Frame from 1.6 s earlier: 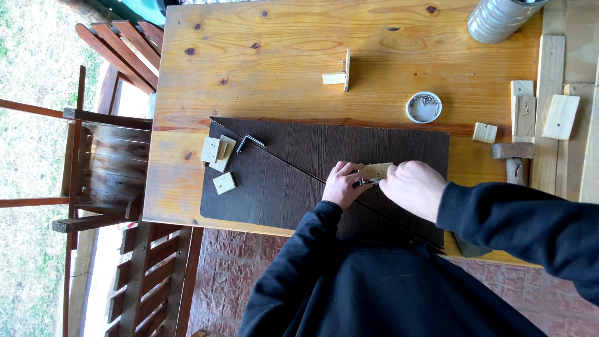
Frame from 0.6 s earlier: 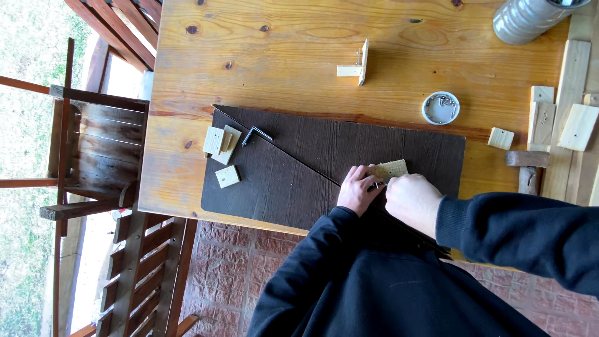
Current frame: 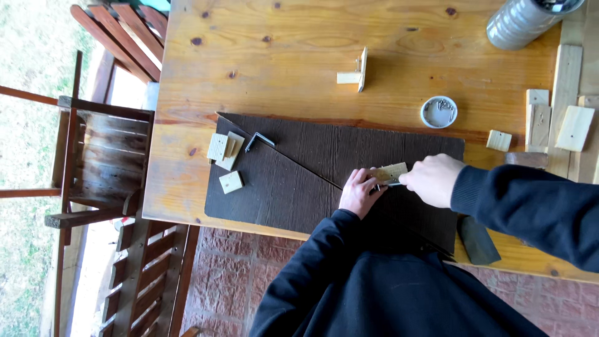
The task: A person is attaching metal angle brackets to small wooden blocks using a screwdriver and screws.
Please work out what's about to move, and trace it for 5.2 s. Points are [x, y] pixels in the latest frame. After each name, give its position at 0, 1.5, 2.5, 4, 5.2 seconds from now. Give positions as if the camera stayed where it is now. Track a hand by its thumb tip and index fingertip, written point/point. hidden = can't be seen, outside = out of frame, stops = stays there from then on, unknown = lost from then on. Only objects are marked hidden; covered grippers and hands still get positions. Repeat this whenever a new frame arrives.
green-handled screwdriver: [398, 183] [396, 162] [447, 87] [424, 142] [386, 171]
left hand: [385, 186]/[381, 183] [376, 207]/[387, 196] [375, 206]/[388, 195] [374, 203]/[385, 196] [380, 191]/[380, 191]
right hand: [417, 181]/[418, 184] [389, 188]/[402, 181] [447, 107]/[446, 105] [413, 157]/[409, 152] [384, 193]/[386, 189]

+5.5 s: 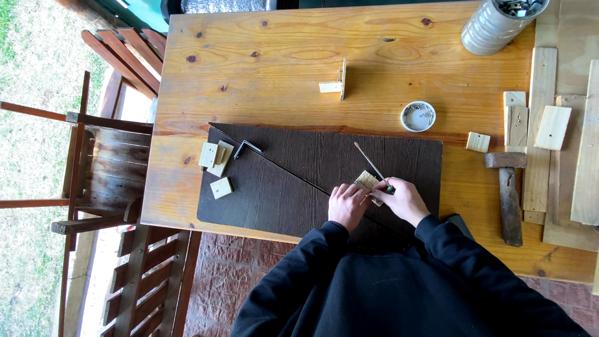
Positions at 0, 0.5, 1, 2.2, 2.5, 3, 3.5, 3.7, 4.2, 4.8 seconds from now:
green-handled screwdriver: [375, 168] [378, 167] [417, 200] [378, 196] [378, 197] [376, 196] hidden hidden hidden hidden
right hand: [371, 193]/[374, 190] [382, 186]/[382, 184] [426, 206]/[424, 201] [398, 201]/[399, 202] [398, 198]/[400, 202] [394, 199]/[399, 203] [394, 198]/[389, 194] stops

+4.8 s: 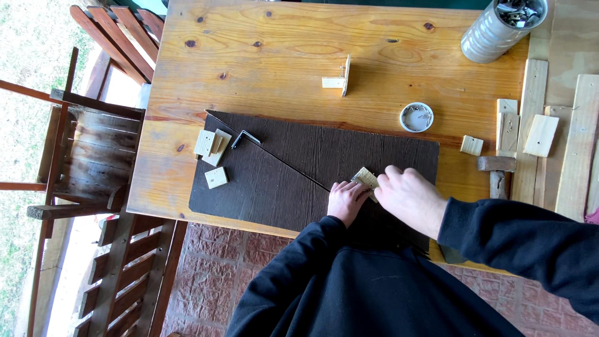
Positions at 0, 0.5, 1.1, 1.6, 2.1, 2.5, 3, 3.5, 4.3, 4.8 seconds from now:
right hand: [398, 192]/[392, 191] [395, 192]/[393, 193] [397, 193]/[395, 197] [394, 187]/[392, 192] [392, 188]/[392, 189] [393, 188]/[389, 189] [395, 187]/[389, 191] [394, 187]/[393, 189] [395, 193]/[396, 200] [387, 185]/[391, 189]

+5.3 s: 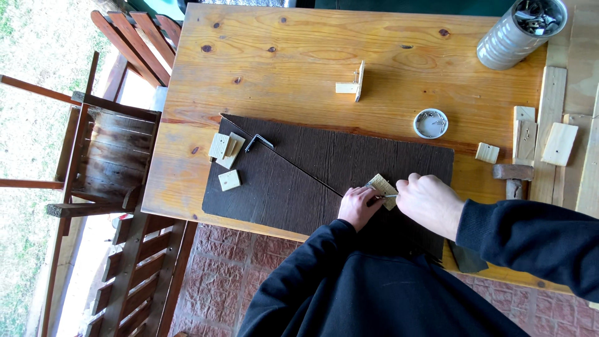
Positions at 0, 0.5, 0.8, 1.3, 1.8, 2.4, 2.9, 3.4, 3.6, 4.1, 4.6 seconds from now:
green-handled screwdriver: [392, 196] [390, 195] [390, 196] [392, 196] [398, 193] [392, 196] [387, 193] [388, 194] [396, 190] [401, 190] [405, 190]
right hand: [413, 197]/[414, 198] [412, 196]/[414, 202] [410, 195]/[411, 202] [410, 197]/[413, 207] [411, 194]/[412, 196] [417, 202]/[416, 208] [410, 198]/[397, 189] [416, 197]/[406, 192] [414, 196]/[409, 197] [415, 195]/[405, 191] [424, 199]/[414, 187]

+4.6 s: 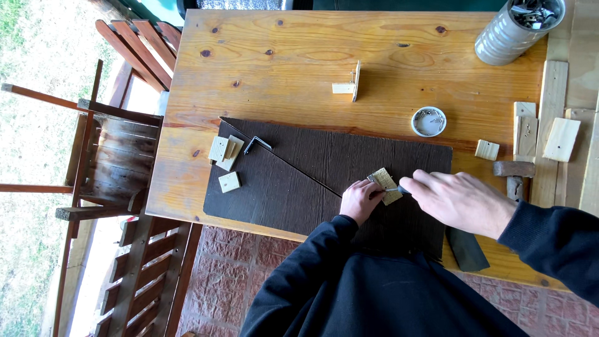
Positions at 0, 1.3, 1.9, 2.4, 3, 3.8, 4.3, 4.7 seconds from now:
right hand: [420, 197]/[409, 185] [401, 203]/[396, 188] [417, 197]/[408, 181] [398, 192]/[429, 188] [407, 206]/[395, 198] [406, 201]/[395, 192] [408, 202]/[403, 198] [400, 190]/[405, 175]

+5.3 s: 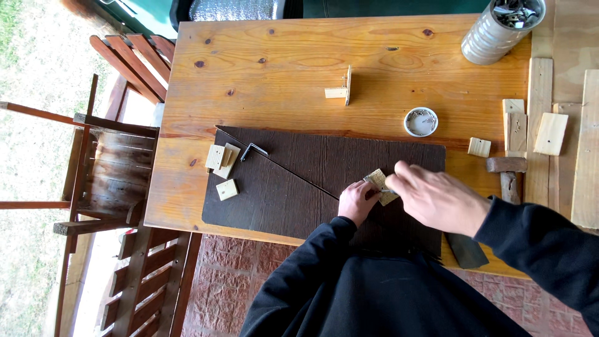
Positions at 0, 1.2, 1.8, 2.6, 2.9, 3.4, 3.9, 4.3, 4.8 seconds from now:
green-handled screwdriver: [387, 190] [387, 186] [384, 188] [393, 184] [391, 182] [394, 181] stops
right hand: [401, 191]/[400, 183] [395, 189]/[393, 181] [396, 186]/[392, 177] [404, 182]/[396, 171] [389, 182]/[408, 175] [387, 187]/[400, 173] [392, 184]/[400, 175] stops

